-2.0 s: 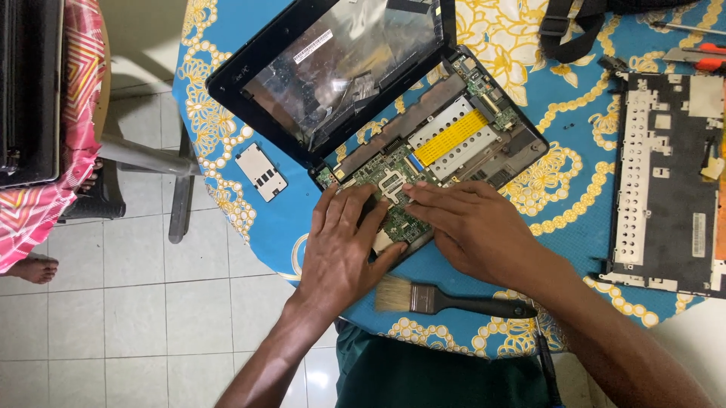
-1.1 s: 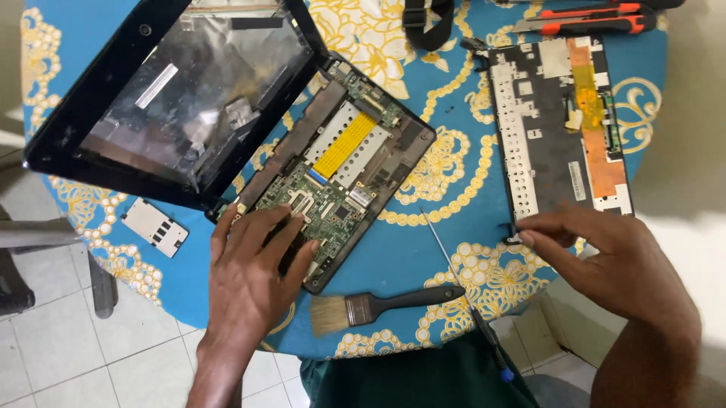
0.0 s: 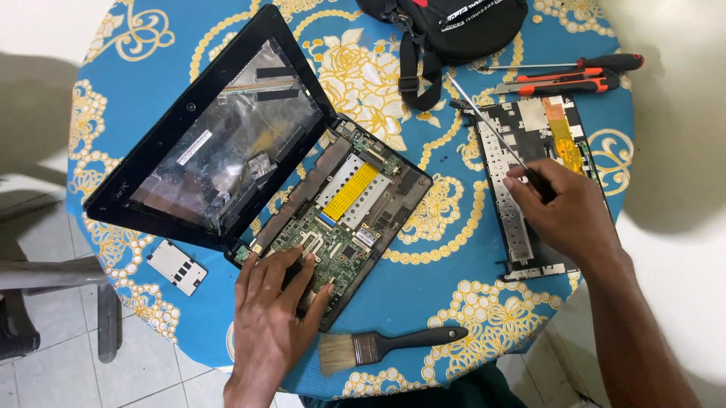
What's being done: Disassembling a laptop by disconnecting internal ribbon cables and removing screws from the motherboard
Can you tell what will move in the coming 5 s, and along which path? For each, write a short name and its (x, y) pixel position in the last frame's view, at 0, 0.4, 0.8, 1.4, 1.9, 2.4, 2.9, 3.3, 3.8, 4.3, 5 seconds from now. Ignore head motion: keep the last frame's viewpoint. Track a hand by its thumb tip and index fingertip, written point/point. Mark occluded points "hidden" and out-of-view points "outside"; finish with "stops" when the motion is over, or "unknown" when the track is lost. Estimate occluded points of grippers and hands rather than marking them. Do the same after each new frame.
long screwdriver with black and blue handle: (510, 153) (455, 135) (385, 199) (311, 255) (409, 246) (408, 247) (406, 247) (406, 250) (443, 244) (423, 240) (413, 236)
left hand: (329, 289)/(311, 260) (323, 275)/(312, 265) (313, 269)/(311, 253) (321, 271)/(324, 262) (312, 277)/(312, 260) (313, 277)/(312, 259) (313, 283)/(315, 260) (313, 291)/(318, 264) (329, 299)/(325, 279) (335, 305)/(324, 268) (339, 293)/(329, 265)
right hand: (509, 183)/(511, 178) (463, 152)/(462, 145) (378, 238)/(372, 231) (322, 259)/(321, 260) (453, 251)/(426, 239) (447, 250)/(421, 241) (447, 246)/(421, 244) (432, 250)/(412, 246) (476, 247)/(455, 238) (459, 237)/(442, 230) (448, 241)/(434, 225)

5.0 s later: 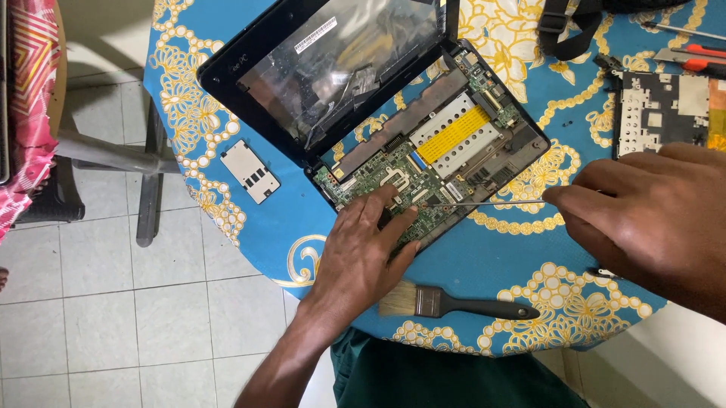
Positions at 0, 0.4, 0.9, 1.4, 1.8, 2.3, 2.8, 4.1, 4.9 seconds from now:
long screwdriver with black and blue handle: (538, 202) (537, 199) (535, 199) (537, 202) (536, 203) (529, 203) (523, 182) hidden (473, 205)
left hand: (416, 242)/(412, 210) (416, 241)/(414, 207) (419, 243)/(417, 206) (419, 244)/(418, 206) (418, 243)/(418, 206) (419, 242)/(419, 205) (419, 242)/(414, 204) (416, 204)/(413, 219) (428, 213)/(414, 229)
right hand: (568, 217)/(551, 196) (567, 220)/(553, 198) (566, 208)/(552, 194) (568, 216)/(560, 203) (564, 216)/(555, 203) (549, 210)/(558, 209) (529, 196)/(566, 259) (502, 224)/(492, 216) (500, 232)/(489, 203)

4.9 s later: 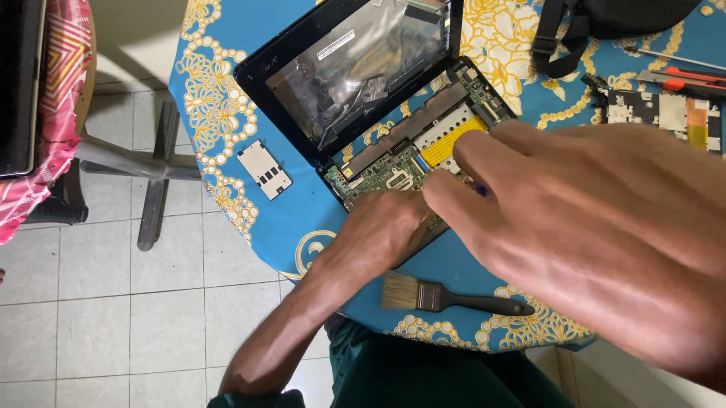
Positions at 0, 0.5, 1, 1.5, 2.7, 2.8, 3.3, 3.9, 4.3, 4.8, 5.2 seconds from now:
long screwdriver with black and blue handle: (471, 193) hidden hidden hidden hidden (481, 218) (493, 193) (515, 187) (519, 192) (566, 141) (481, 167)
left hand: (429, 209)/(416, 224) (473, 235)/(469, 195) (467, 222)/(486, 199) (476, 209)/(467, 201) (464, 221)/(499, 180) (496, 235)/(499, 187) (427, 200)/(437, 167) (417, 209)/(416, 197) (420, 206)/(420, 198) (423, 202)/(415, 204) (413, 194)/(414, 194)
right hand: (495, 217)/(485, 190) (534, 229)/(529, 215) (549, 212)/(520, 198) (569, 200)/(537, 201) (551, 218)/(526, 196) (546, 247)/(567, 238) (540, 212)/(523, 211) (557, 199)/(544, 173) (562, 198)/(550, 176) (625, 196)/(610, 169) (487, 217)/(476, 209)

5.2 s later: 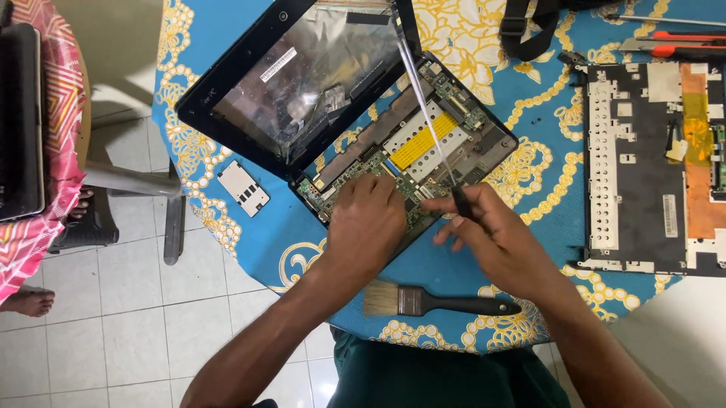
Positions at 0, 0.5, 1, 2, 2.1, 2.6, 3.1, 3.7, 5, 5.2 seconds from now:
long screwdriver with black and blue handle: (447, 168) (423, 177) (431, 178) (428, 181) (428, 183) (429, 183) (429, 185) (428, 186) (422, 188) (422, 188)
left hand: (389, 198)/(389, 199) (351, 202)/(351, 198) (308, 216)/(308, 206) (327, 199)/(323, 206) (326, 199)/(323, 205) (323, 213)/(326, 202) (322, 201)/(318, 211) (322, 213)/(325, 207) (325, 203)/(350, 146) (308, 194)/(341, 156)
right hand: (457, 219)/(447, 211) (438, 219)/(430, 220) (448, 231)/(437, 228) (444, 230)/(443, 234) (446, 231)/(440, 232) (447, 232)/(437, 229) (448, 231)/(439, 232) (446, 233)/(439, 232) (448, 235)/(446, 236) (448, 235)/(451, 236)

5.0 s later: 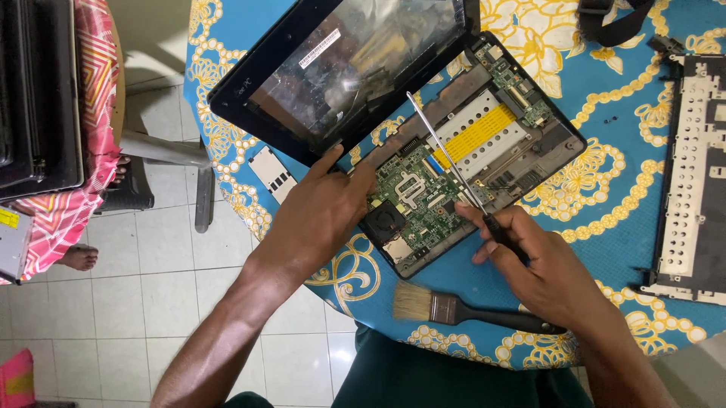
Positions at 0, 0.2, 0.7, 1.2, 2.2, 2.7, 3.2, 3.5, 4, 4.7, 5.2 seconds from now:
long screwdriver with black and blue handle: (467, 189) (468, 190) (469, 191) (469, 194) (471, 194) (470, 199) (469, 197) (474, 194) (454, 215) (463, 186) (460, 185)
left hand: (360, 199)/(393, 142) (343, 189)/(383, 153) (356, 201)/(364, 190) (368, 210)/(370, 207) (350, 195)/(354, 209) (357, 200)/(359, 201) (359, 208)/(362, 204) (369, 223)/(358, 204) stops
right hand: (493, 245)/(490, 245) (493, 245)/(497, 247) (494, 246)/(494, 247) (493, 246)/(492, 247) (493, 245)/(497, 250) (491, 249)/(490, 248) (492, 246)/(487, 251) (495, 244)/(491, 248) (496, 246)/(470, 209) (532, 204)/(488, 168) (524, 197)/(482, 162)

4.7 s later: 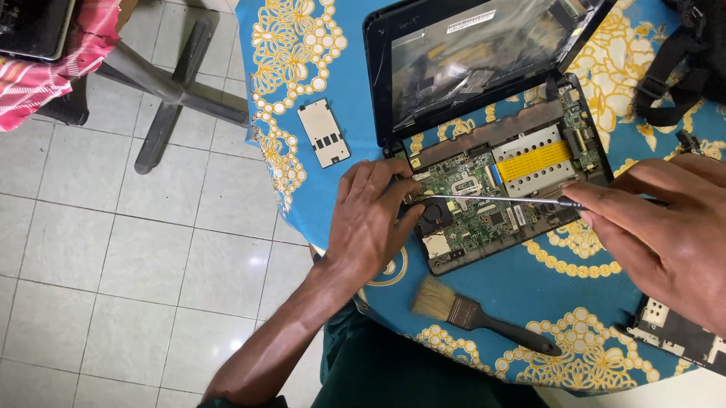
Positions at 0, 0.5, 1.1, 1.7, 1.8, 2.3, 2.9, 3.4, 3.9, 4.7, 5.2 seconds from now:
long screwdriver with black and blue handle: (533, 201) (535, 199) (533, 198) (492, 191) (491, 192) (488, 192) (487, 191) (487, 191) (485, 200) hidden hidden
left hand: (423, 208)/(415, 188) (424, 206)/(416, 188) (424, 207)/(417, 188) (425, 206)/(421, 188) (423, 205)/(418, 188) (424, 203)/(417, 188) (441, 199)/(489, 176) (494, 221)/(489, 168) (473, 218)/(492, 189) (505, 238)/(508, 203) (503, 242)/(506, 217)
right hand: (597, 233)/(570, 191) (598, 225)/(569, 184) (592, 215)/(564, 178) (558, 193)/(586, 243) (506, 186)/(549, 217) (562, 207)/(551, 216) (549, 177)/(506, 153) (501, 210)/(475, 89) (548, 235)/(506, 181) (514, 237)/(572, 207) (507, 237)/(574, 211)

